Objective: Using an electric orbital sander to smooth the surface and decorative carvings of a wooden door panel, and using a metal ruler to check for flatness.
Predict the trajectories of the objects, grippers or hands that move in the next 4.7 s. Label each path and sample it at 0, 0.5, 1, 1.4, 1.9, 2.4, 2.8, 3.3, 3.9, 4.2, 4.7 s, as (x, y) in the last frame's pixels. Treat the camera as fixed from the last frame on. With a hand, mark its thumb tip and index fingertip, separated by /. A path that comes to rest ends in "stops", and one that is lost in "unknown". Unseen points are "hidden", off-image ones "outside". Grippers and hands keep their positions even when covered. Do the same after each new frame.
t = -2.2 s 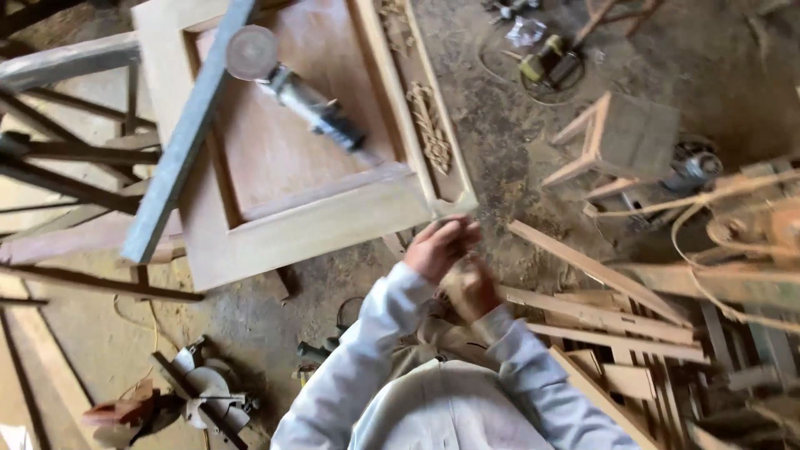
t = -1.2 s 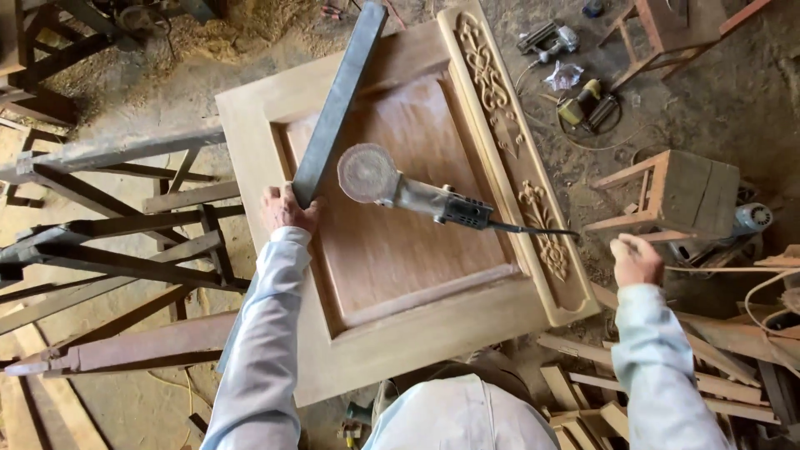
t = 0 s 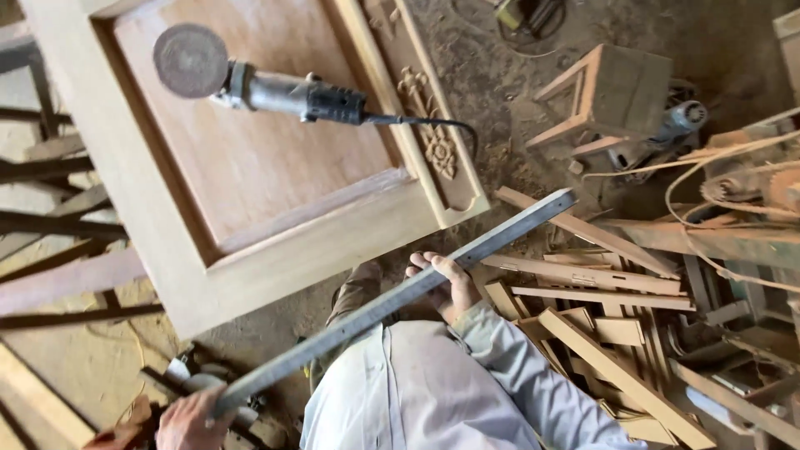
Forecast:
long metal straightedge bar: (394, 300) (370, 273) (373, 265) (367, 266) (365, 265) (381, 266) (383, 268) (385, 265) (381, 264) (364, 261) (352, 263)
left hand: (235, 411)/(224, 384) (226, 356)/(189, 354) (220, 345)/(192, 335) (223, 338)/(195, 333) (227, 336)/(195, 335) (226, 339)/(197, 339) (227, 341)/(196, 341) (223, 343)/(197, 341) (225, 338)/(192, 339) (223, 342)/(185, 363) (238, 336)/(209, 340)
right hand: (435, 259)/(429, 257) (429, 241)/(430, 244) (432, 242)/(433, 245) (435, 245)/(436, 249) (441, 243)/(439, 247) (437, 242)/(440, 247) (437, 242)/(440, 245) (437, 244)/(440, 241) (424, 259)/(428, 246) (419, 252)/(418, 231) (416, 243)/(413, 242)

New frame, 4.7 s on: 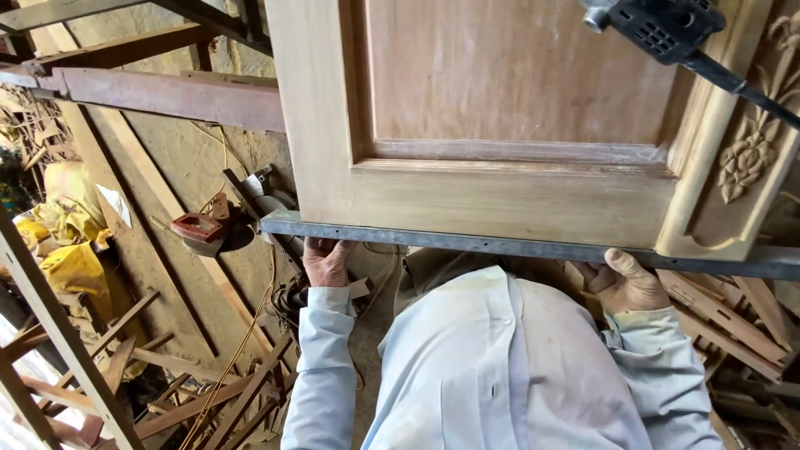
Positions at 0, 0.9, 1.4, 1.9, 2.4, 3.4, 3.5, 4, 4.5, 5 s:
electric disc sander: (652, 22) (652, 22) (652, 22) (652, 22) (652, 22) (652, 22) (652, 22) (652, 22) (714, 147) (723, 399)
long metal straightedge bar: (538, 247) (497, 243) (504, 242) (507, 243) (516, 246) (729, 298) outside (326, 14) outside outside
left hand: (354, 231)/(326, 222) (333, 234)/(319, 223) (333, 231)/(319, 224) (332, 232)/(319, 223) (333, 234)/(320, 227) (374, 318)/(349, 315) (457, 337)/(431, 281) (311, 144)/(243, 68) outside outside
right hand: (613, 247)/(610, 244) (596, 241)/(595, 249) (599, 242)/(600, 251) (602, 243)/(596, 249) (623, 239)/(619, 251) outside/(794, 328) outside (529, 48)/outside (651, 162)/(737, 111) (665, 356)/(711, 361)

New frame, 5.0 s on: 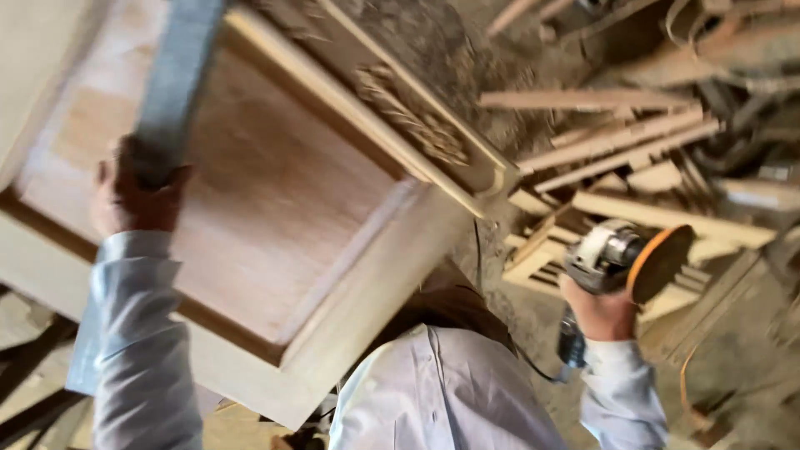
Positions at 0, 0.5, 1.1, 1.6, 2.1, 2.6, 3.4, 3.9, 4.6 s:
electric disc sander: (605, 269) (683, 281) (571, 363) (516, 363) (487, 287) (472, 271) (467, 269) (474, 259) (514, 242)
left hand: (192, 172)/(141, 147) (566, 350)/(566, 270) (464, 364)/(464, 342) (428, 300)/(417, 292) (407, 173)/(408, 137) (408, 169)/(402, 136) (409, 170)/(401, 134) (408, 171)/(402, 135) (417, 171)/(409, 133)
right hand: (565, 268)/(588, 242) (611, 290)/(626, 245) (558, 326)/(544, 308) (511, 311)/(493, 310) (475, 264)/(452, 264) (472, 262)/(455, 258) (471, 266)/(454, 263) (466, 261)/(450, 257) (474, 248)/(458, 250)

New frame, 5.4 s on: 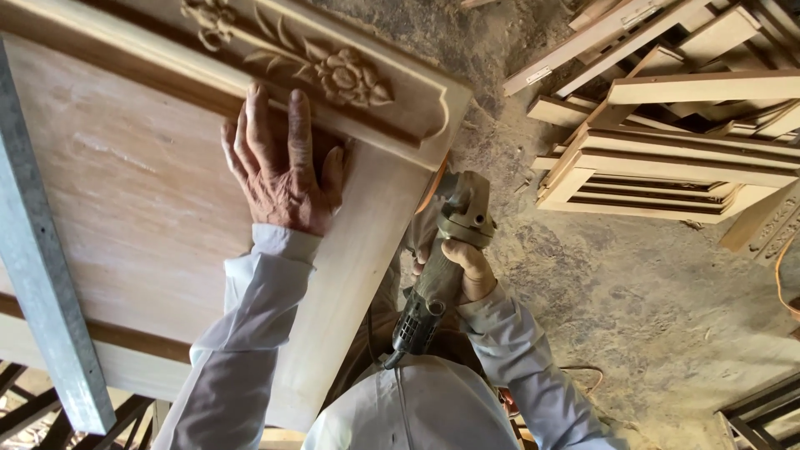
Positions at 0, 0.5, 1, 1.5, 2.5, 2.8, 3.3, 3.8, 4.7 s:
electric disc sander: (446, 260) (429, 294) (447, 257) (456, 230) (457, 221) (461, 220) (460, 225) (453, 237) (434, 275)
right hand: (445, 247)/(429, 249) (421, 286)/(410, 274) (445, 242)/(429, 233) (451, 219)/(435, 210) (453, 207)/(442, 209) (455, 208)/(440, 203) (454, 219)/(442, 213) (446, 229)/(427, 242) (427, 272)/(410, 259)

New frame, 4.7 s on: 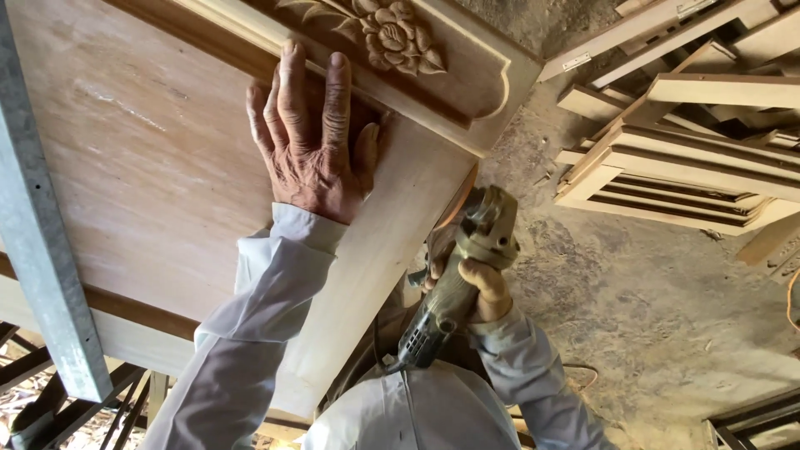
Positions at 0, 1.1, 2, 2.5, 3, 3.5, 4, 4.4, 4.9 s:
electric disc sander: (462, 273) (490, 223) (485, 240) (444, 296) (443, 297) (488, 231) (496, 226) (492, 219) (502, 209)
left hand: (370, 122)/(336, 65) (374, 121)/(338, 62) (371, 118)/(338, 61) (366, 114)/(336, 62) (368, 118)/(336, 64) (371, 125)/(338, 65) (372, 124)/(342, 67) (380, 122)/(351, 60) (384, 126)/(355, 64)
right hand: (456, 269)/(437, 253) (493, 204)/(472, 204) (479, 232)/(455, 242) (438, 292)/(431, 268) (435, 297)/(439, 261) (479, 224)/(462, 210) (488, 219)/(508, 157) (483, 208)/(492, 178) (482, 201)/(518, 140)

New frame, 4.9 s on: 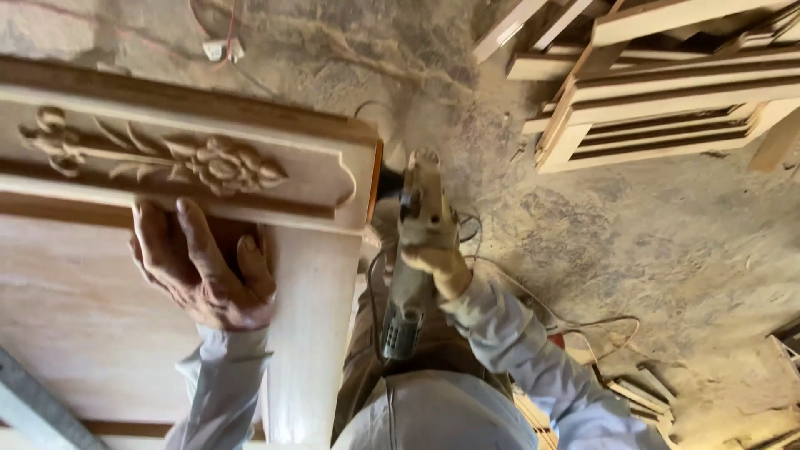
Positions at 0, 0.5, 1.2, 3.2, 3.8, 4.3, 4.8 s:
electric disc sander: (416, 250) (416, 256) (414, 276) (468, 375) outside outside (174, 359)
left hand: (241, 239)/(181, 203) (244, 241)/(188, 203) (239, 238)/(181, 209) (268, 449)/(247, 358) outside/(340, 438) outside (220, 404)/(150, 396)
right hand: (398, 245)/(409, 180) (405, 256)/(398, 222) (388, 281)/(388, 277) (461, 386)/(445, 369) outside/(305, 432) (405, 241)/(398, 214) (290, 245)/(279, 145)

